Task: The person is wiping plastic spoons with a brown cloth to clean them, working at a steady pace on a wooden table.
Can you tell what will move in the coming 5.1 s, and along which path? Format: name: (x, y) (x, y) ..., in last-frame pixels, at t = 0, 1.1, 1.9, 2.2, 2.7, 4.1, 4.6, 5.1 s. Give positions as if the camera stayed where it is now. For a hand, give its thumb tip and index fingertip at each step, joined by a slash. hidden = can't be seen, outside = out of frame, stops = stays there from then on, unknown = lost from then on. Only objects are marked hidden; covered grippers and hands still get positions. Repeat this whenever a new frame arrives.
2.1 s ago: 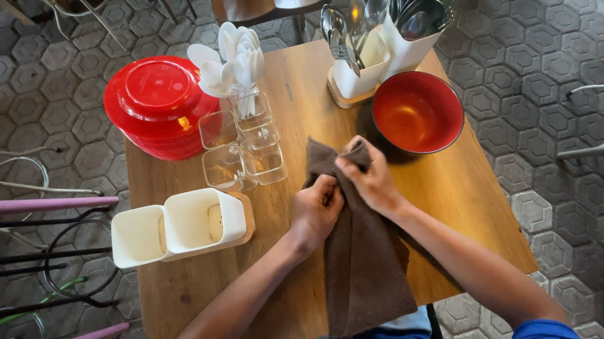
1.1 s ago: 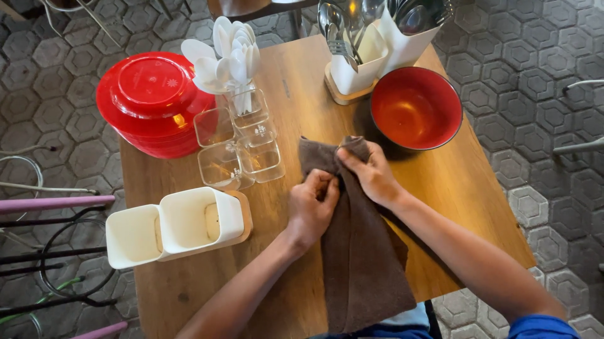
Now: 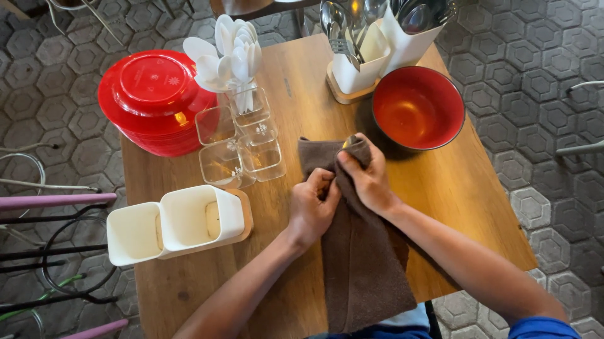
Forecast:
right hand: (336, 153)/(340, 156) (337, 144)/(342, 154) (335, 153)/(341, 148) (339, 159)/(350, 157) (329, 166)/(341, 149) (330, 160)/(340, 162) (334, 156)/(343, 155) (336, 150)/(341, 164)

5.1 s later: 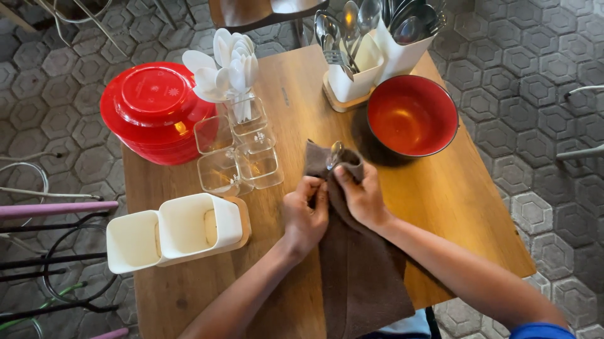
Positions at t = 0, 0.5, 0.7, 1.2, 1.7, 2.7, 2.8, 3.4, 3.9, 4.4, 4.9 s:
brown cloth: (359, 252) (363, 262) (363, 262) (357, 271) (352, 262) (355, 260) (355, 260) (357, 258) (358, 253) stops
long metal spoon: (331, 166) (334, 185) (330, 189) (307, 182) (224, 142) (262, 154) (264, 152) (270, 143) stops
left hand: (323, 184)/(327, 189) (334, 203)/(326, 184) (331, 200)/(326, 192) (307, 189)/(305, 189) (229, 153)/(224, 154) (261, 164)/(258, 167) (265, 165)/(259, 169) (275, 153)/(266, 154) (296, 151)/(276, 138) (373, 103)/(350, 80) (358, 76)/(310, 53)
right hand: (330, 158)/(336, 171) (332, 200)/(342, 196) (324, 205)/(336, 200) (324, 208)/(314, 207) (313, 193)/(322, 199) (309, 190)/(318, 203) (308, 189)/(317, 203) (316, 182)/(327, 198) (336, 158)/(338, 180) (333, 172)/(332, 182) (332, 168)/(326, 178)

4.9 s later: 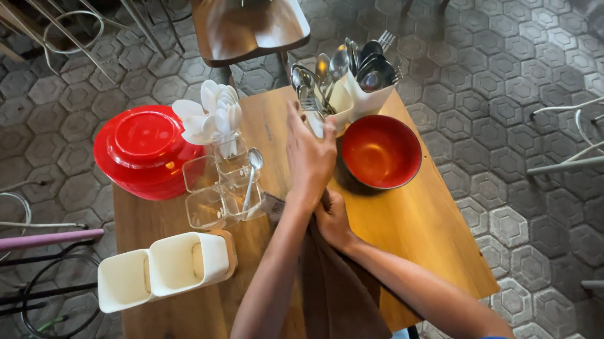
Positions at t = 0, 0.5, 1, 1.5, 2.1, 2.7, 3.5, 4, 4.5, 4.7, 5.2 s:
long metal spoon: hidden hidden hidden (326, 107) (328, 115) (320, 223) (313, 229) (316, 218) (314, 222) (311, 223) (308, 225)
left hand: (331, 122)/(288, 101) (317, 112)/(308, 99) (318, 114)/(306, 93) (325, 114)/(318, 90) (314, 117)/(319, 108) (314, 190)/(317, 170) (306, 194)/(309, 182) (318, 210)/(312, 191) (316, 212)/(313, 212) (316, 215)/(312, 216) (312, 216)/(309, 218)
right hand: (314, 198)/(308, 207) (309, 197)/(304, 208) (310, 197)/(303, 206) (311, 198)/(305, 208) (312, 200)/(307, 208) (320, 177)/(317, 188) (334, 174)/(311, 171) (321, 182)/(319, 194) (310, 194)/(313, 189) (318, 183)/(317, 195) (308, 199)/(308, 193)

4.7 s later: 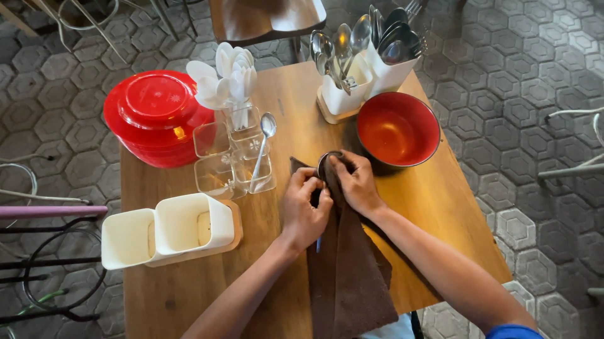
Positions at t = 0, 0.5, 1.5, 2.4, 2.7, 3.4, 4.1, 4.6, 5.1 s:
brown cloth: (347, 252) (348, 252) (348, 252) (350, 252) (350, 252) (350, 250) (342, 246) (333, 212) (344, 250)
left hand: (327, 190)/(322, 190) (323, 190)/(319, 192) (329, 193)/(320, 192) (331, 191)/(324, 188) (333, 192)/(327, 188) (333, 187)/(326, 187) (365, 267)/(375, 266) (379, 264)/(374, 278) (329, 190)/(322, 177)
right hand: (331, 157)/(329, 169) (320, 172)/(320, 166) (322, 169)/(320, 169) (329, 160)/(328, 167) (338, 154)/(336, 172) (339, 150)/(338, 170) (330, 155)/(335, 169) (327, 160)/(326, 157) (332, 153)/(331, 169)

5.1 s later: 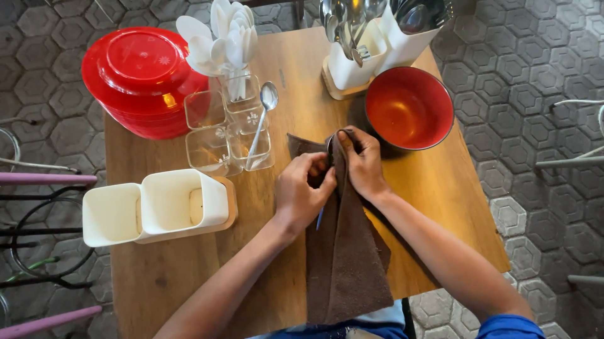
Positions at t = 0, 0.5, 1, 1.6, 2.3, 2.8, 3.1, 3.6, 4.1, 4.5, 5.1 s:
long metal spoon: (326, 183) (319, 180) (317, 178) (318, 177) (316, 176) (321, 175) (325, 174) (318, 173) (321, 172) stops
left hand: (333, 170)/(326, 156) (328, 175)/(329, 163) (324, 173)/(324, 164) (327, 178)/(322, 174) (321, 170)/(322, 170) (327, 172)/(328, 170) (333, 174)/(331, 172) (323, 167)/(326, 169) (326, 170)/(325, 170) (329, 173)/(329, 173) (329, 175)/(330, 174)
right hand: (338, 131)/(336, 148) (327, 142)/(324, 146) (318, 153)/(321, 146) (320, 157)/(324, 155) (316, 154)/(316, 151) (333, 130)/(330, 145) (340, 122)/(339, 152) (321, 147)/(320, 143) (330, 136)/(328, 145) (342, 128)/(335, 143) (346, 126)/(337, 157)

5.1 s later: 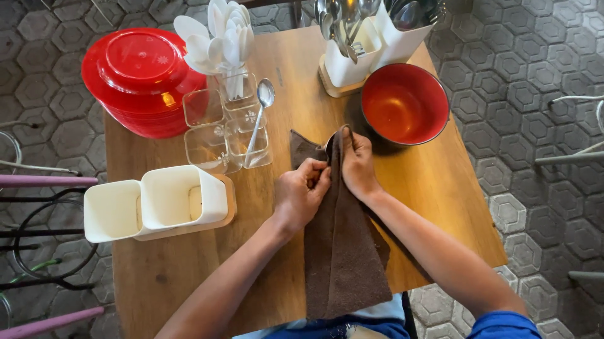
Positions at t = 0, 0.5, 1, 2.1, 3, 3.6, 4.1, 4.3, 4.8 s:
right hand: (343, 122)/(335, 154) (318, 147)/(321, 144) (314, 139)/(313, 144) (320, 145)/(316, 136) (333, 148)/(334, 159) (329, 138)/(329, 148) (323, 145)/(325, 144) (339, 136)/(337, 155) (324, 149)/(321, 144)

